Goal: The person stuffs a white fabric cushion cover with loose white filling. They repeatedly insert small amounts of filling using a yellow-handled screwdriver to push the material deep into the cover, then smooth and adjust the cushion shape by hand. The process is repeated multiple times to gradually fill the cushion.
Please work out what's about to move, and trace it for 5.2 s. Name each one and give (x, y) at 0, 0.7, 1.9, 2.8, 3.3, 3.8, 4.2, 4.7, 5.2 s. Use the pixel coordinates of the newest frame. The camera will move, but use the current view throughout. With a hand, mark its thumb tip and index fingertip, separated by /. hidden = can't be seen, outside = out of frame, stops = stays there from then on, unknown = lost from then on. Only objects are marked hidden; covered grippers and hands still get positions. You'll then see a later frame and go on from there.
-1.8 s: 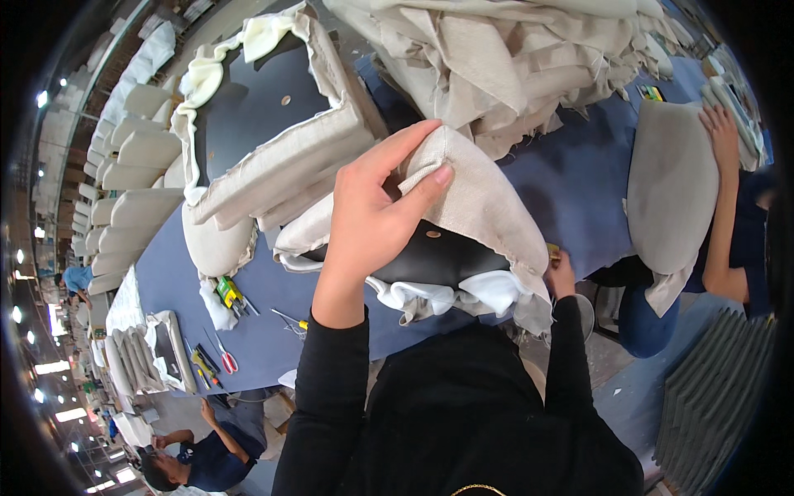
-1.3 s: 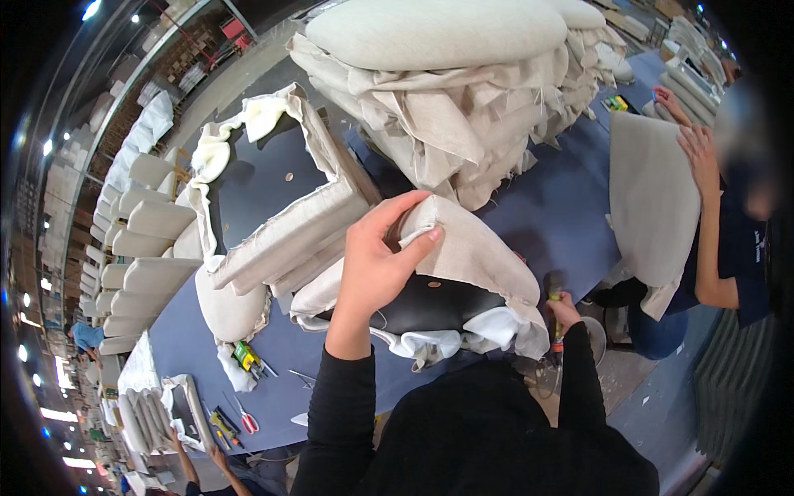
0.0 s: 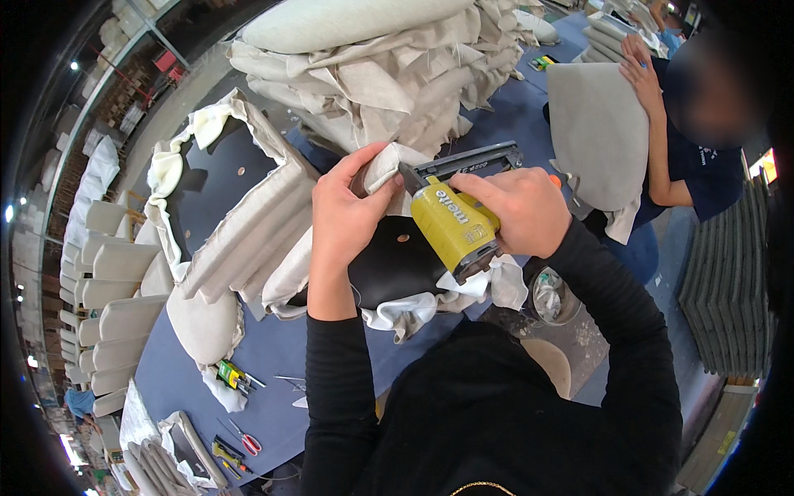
beige fabric-covered seat cushion with black base: (391, 248) (389, 242) (384, 234) (341, 273) (356, 290) (342, 261) (331, 260) (336, 247) (341, 244)
yellow pneumatic staple gun: (457, 213) (450, 211) (444, 199) (510, 216) hidden hidden hidden (500, 210) (500, 210)
yellow-handled screwdriver: (305, 374) (305, 374) (305, 374) (305, 374) (305, 374) (310, 375) (315, 367) (332, 288) (305, 303)
left hand: (400, 179)/(388, 151) (389, 178)/(382, 148) (392, 174)/(383, 148) (289, 284)/(274, 244) (305, 289)/(306, 284) (328, 373)/(308, 376) (349, 383)/(334, 361) (340, 306)/(328, 285) (300, 328)/(292, 306)
right hand: (483, 226)/(457, 183) (476, 228)/(451, 185) (469, 218)/(454, 177) (503, 231)/(517, 211) (426, 277)/(391, 183) (370, 219)/(374, 159) (357, 195)/(341, 160) (351, 188)/(331, 153) (355, 192)/(333, 156)

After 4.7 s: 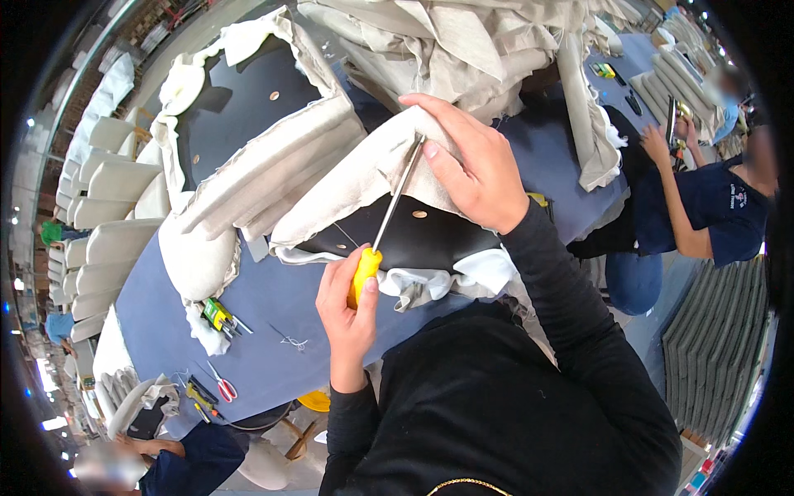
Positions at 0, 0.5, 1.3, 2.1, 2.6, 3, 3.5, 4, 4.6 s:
beige fabric-covered seat cushion with black base: (395, 211) (396, 214) (383, 229) (376, 224) (378, 223) (387, 217) (401, 213) stops
yellow-handled screwdriver: (371, 254) (339, 271) (369, 261) (375, 259) (387, 253) (402, 233) (409, 237) (407, 232) (413, 237)
left hand: (372, 275)/(362, 247) (325, 297)/(320, 269) (357, 276)/(357, 260) (355, 273)/(365, 259) (369, 271)/(376, 257) (386, 249)/(393, 235) (393, 255)/(400, 243) (405, 251)/(398, 231) (427, 258)/(399, 244)
right hand: (432, 147)/(414, 98) (436, 153)/(416, 103) (415, 174)/(379, 121) (413, 164)/(377, 117) (415, 152)/(386, 112) (428, 137)/(397, 103) (461, 130)/(437, 93) (480, 141)/(456, 102) (469, 148)/(446, 106)

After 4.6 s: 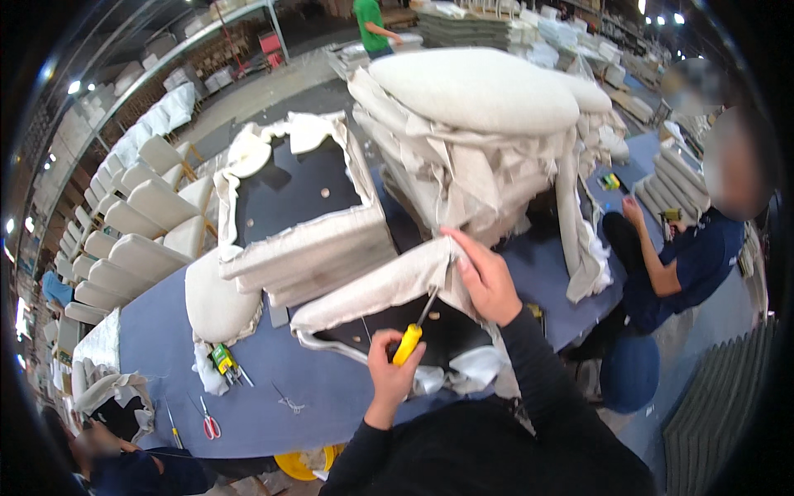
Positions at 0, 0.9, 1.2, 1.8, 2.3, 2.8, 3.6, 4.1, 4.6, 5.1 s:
beige fabric-covered seat cushion with black base: (407, 312) (409, 321) (417, 324) (393, 344) (400, 359) (400, 360) (365, 384) (365, 384) (375, 331) (391, 329)
yellow-handled screwdriver: (414, 330) (301, 384) (303, 420) (307, 374) stops
large wad of white filling: (207, 370) (207, 370) (207, 370) (207, 370) (207, 370) (207, 370) (199, 372) (192, 362) (208, 375) (206, 375)
left hand: (423, 347)/(402, 333) (327, 386)/(320, 392) (317, 411)/(321, 418) (383, 366)/(365, 344) (331, 365)/(343, 360) (307, 381)/(316, 385) (212, 380)/(206, 382) (192, 354)/(189, 353) (217, 375)/(211, 375) (355, 381)/(357, 375)
right hand: (461, 262)/(449, 229) (477, 268)/(467, 235) (504, 271)/(497, 245) (417, 354)/(422, 293) (445, 375)/(442, 309) (488, 356)/(508, 309) (446, 398)/(453, 342) (234, 396)/(226, 376) (275, 302)/(293, 290) (294, 270)/(298, 250)

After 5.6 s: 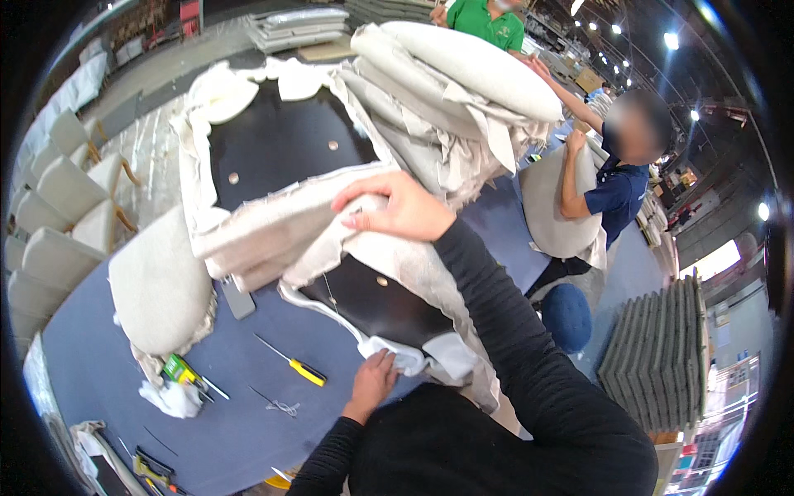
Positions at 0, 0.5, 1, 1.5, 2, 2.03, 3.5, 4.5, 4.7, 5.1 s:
beige fabric-covered seat cushion with black base: (385, 291) (365, 302) (366, 318) (360, 324) (359, 320) (357, 323) (405, 357) stops
yellow-handled screwdriver: (294, 363) (294, 363) (294, 363) (294, 363) (294, 363) (294, 363) (294, 363) (294, 381) (258, 393) (272, 351)
small tuft of white filling: hidden hidden hidden hidden hidden hidden (475, 265) (435, 313) (446, 322) (441, 299)
left hand: (398, 370)/(393, 360) (396, 363)/(393, 356) (401, 347)/(399, 365) (402, 351)/(391, 367) (394, 352)/(389, 342) (394, 352)/(390, 343) (479, 312)/(473, 277) (305, 382)/(302, 378) (274, 387)/(274, 383) (294, 344)/(289, 352)
right hand: (346, 226)/(337, 211) (331, 249)/(324, 231) (351, 293)/(335, 276) (383, 284)/(363, 270) (383, 280)/(362, 264) (382, 283)/(361, 267) (482, 279)/(416, 271) (428, 308)/(427, 312) (439, 319)/(438, 322) (448, 326)/(449, 331)

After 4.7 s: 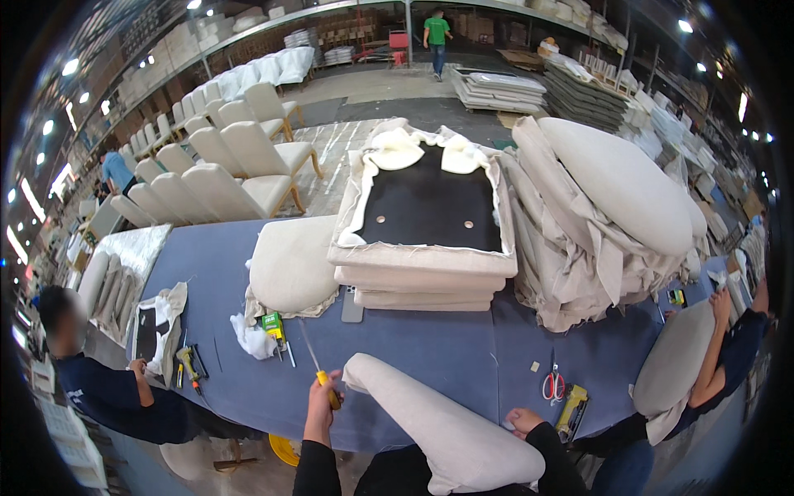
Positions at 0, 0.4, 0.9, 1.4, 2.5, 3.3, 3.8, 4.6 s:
beige fabric-covered seat cushion with black base: (444, 428) (444, 428) (444, 428) (444, 428) (471, 392) (508, 390) (500, 384) (486, 403)
yellow-handled screwdriver: (321, 376) (352, 354) (456, 334) (482, 334) (504, 287) (483, 404) (471, 392) (457, 379)
small tuft of white filling: (510, 424) (510, 398) (505, 327) (500, 332) (530, 276) (511, 407) (494, 392) hidden
left hand: (335, 380)/(339, 378) (370, 359)/(363, 362) (473, 347)/(469, 331) (504, 335)/(488, 334) (528, 285)/(520, 284) (498, 405)/(501, 399) (510, 379)/(502, 390) (484, 365)/(485, 378)
right hand: (505, 417)/(504, 420) (511, 429)/(509, 434) (515, 316)/(495, 306) (496, 330)/(486, 334) (505, 430)/(519, 395) (542, 346)/(551, 361) (520, 343)/(530, 355) (499, 346)/(506, 351)

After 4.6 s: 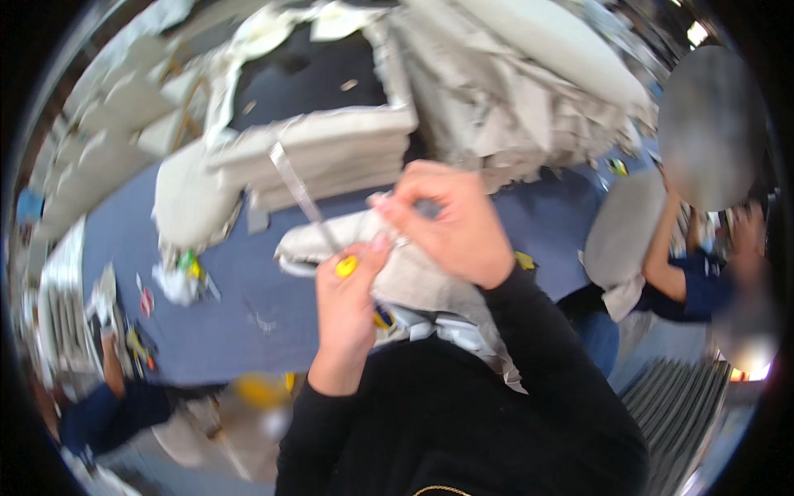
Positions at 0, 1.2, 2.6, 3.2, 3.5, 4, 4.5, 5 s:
beige fabric-covered seat cushion with black base: (416, 279) (416, 279) (404, 288) (399, 278) (393, 276) (390, 273) (401, 268) (434, 268)
yellow-handled screwdriver: (344, 262) (514, 236) (321, 252) (355, 272) (359, 273) (341, 278) (367, 284) (432, 239)
small tuft of white filling: hidden (539, 265) (379, 240) (391, 273) (391, 278) (380, 279) (410, 276) (475, 235)
left hand: (374, 237)/(381, 253) (528, 252)/(525, 243) (362, 236)/(352, 217) (390, 267)/(387, 258) (393, 269)/(389, 256) (377, 271)/(373, 258) (400, 278)/(395, 262) (464, 235)/(458, 219)
right hand: (379, 207)/(394, 213) (545, 236)/(538, 234) (463, 259)/(473, 253) (462, 239)/(473, 233) (457, 230)/(466, 225) (444, 220)/(452, 218) (453, 199)/(459, 198) (483, 212)/(494, 209)

